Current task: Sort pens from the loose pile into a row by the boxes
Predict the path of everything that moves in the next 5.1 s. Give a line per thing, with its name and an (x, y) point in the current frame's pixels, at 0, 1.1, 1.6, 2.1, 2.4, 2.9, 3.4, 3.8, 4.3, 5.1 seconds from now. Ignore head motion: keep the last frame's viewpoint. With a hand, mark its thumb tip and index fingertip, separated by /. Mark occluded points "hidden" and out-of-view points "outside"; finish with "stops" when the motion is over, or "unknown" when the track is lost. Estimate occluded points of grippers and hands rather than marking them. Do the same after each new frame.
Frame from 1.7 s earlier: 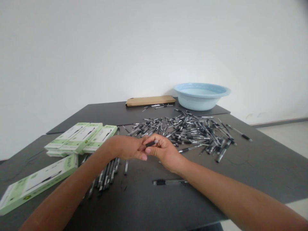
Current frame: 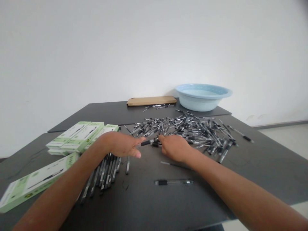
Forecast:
thin black ink refill: hidden (166, 128) (169, 125) (169, 126) (166, 134) (162, 134) (155, 140) hidden hidden hidden
left hand: (140, 156)/(145, 139) (138, 155)/(142, 144) (138, 155)/(137, 154) (139, 155)/(142, 146) (138, 154)/(140, 148) (135, 154)/(134, 154) (136, 156)/(134, 158) (135, 156)/(132, 161) (135, 155)/(133, 158) (136, 159)/(142, 145)
right hand: (164, 146)/(162, 143) (166, 127)/(169, 125) (166, 128)/(168, 127) (166, 127)/(168, 126) (161, 137)/(164, 135) (166, 137)/(162, 129) (159, 139)/(161, 140) (157, 142)/(157, 144) (176, 120)/(174, 120) (168, 123)/(171, 124)

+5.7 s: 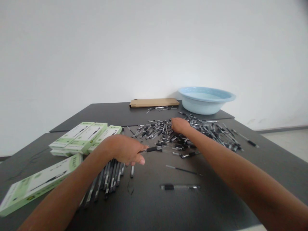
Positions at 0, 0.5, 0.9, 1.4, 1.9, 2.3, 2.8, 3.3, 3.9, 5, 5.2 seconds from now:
small silver pen tip: hidden hidden (166, 142) (167, 143) (167, 142) (167, 143) (168, 142) (167, 144) (166, 147) stops
left hand: (143, 161)/(147, 148) (143, 160)/(138, 163) (143, 160)/(139, 166) (143, 160)/(139, 164) (144, 159)/(138, 165) (146, 160)/(140, 165) (146, 160)/(140, 165) (145, 161)/(139, 165) (145, 162)/(141, 166) (146, 163)/(146, 155) (146, 163)/(146, 155)
right hand: (170, 126)/(172, 123) (172, 125)/(173, 125) (168, 140)/(169, 141) (169, 141)/(169, 142) (169, 141)/(169, 142) (170, 140)/(170, 141) (170, 141)/(170, 142) (170, 143)/(170, 142) (167, 149)/(165, 147) (165, 156)/(163, 144) (167, 155)/(165, 145)

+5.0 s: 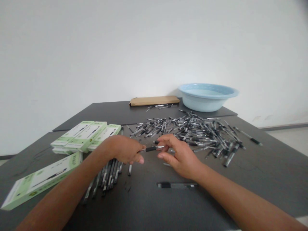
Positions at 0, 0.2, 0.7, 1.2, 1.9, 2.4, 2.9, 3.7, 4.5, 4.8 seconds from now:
clear pen with black grip: (150, 149) (150, 149) (150, 151) (151, 151) (151, 152) (151, 151) (152, 153) stops
small silver pen tip: (161, 147) (161, 147) (161, 149) (162, 149) (162, 149) (162, 149) (163, 151) (164, 152) stops
left hand: (142, 162)/(144, 154) (142, 162)/(143, 154) (141, 163)/(144, 156) (142, 164)/(143, 159) (141, 163)/(144, 155) (142, 163)/(143, 157) (141, 164)/(142, 159) (142, 166)/(142, 163) stops
right hand: (160, 155)/(159, 142) (163, 154)/(161, 144) (163, 152)/(162, 152) (163, 152)/(161, 151) (162, 153)/(162, 152) (163, 157)/(161, 147) (160, 158)/(159, 148) (163, 157)/(162, 155) stops

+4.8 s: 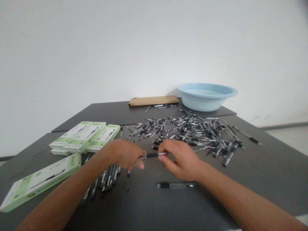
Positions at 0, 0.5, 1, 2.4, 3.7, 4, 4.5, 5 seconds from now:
left hand: (139, 165)/(141, 164) (140, 165)/(141, 164) (140, 165)/(141, 165) (141, 163)/(144, 153) (140, 167)/(143, 158) (141, 169)/(141, 162) (140, 168)/(140, 165) (138, 167)/(136, 167)
right hand: (161, 159)/(161, 157) (160, 158)/(161, 159) (159, 160)/(161, 157) (164, 147)/(163, 147) unknown

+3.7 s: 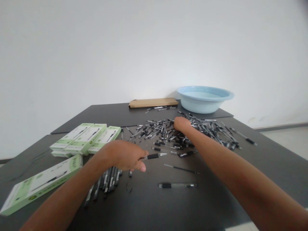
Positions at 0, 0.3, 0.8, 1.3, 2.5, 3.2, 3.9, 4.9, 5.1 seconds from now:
clear pen with black grip: (152, 157) (153, 156) (151, 155) (150, 155) (150, 148) (150, 149) (153, 149) (150, 152) (150, 153)
clear pen cap with black clip: hidden hidden hidden (175, 133) (166, 143) (164, 145) (164, 146) (162, 150) (162, 151)
left hand: (143, 168)/(145, 159) (144, 169)/(144, 162) (143, 168)/(142, 166) (141, 167)/(139, 168) (145, 160)/(145, 150) (145, 161)/(146, 151) (146, 163)/(146, 150) (141, 163)/(145, 151) (139, 163)/(143, 152)

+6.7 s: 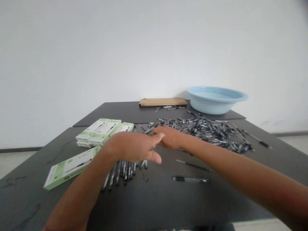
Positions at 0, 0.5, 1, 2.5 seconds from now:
clear pen with black grip: (191, 180) (191, 180) (191, 180) (184, 145)
left hand: (160, 160)/(162, 135) (156, 157)/(160, 143) (161, 159)/(164, 137) (163, 157)/(164, 141)
right hand: (157, 143)/(155, 142) (145, 138)/(142, 134) (186, 142)/(185, 142) (188, 146)/(186, 143)

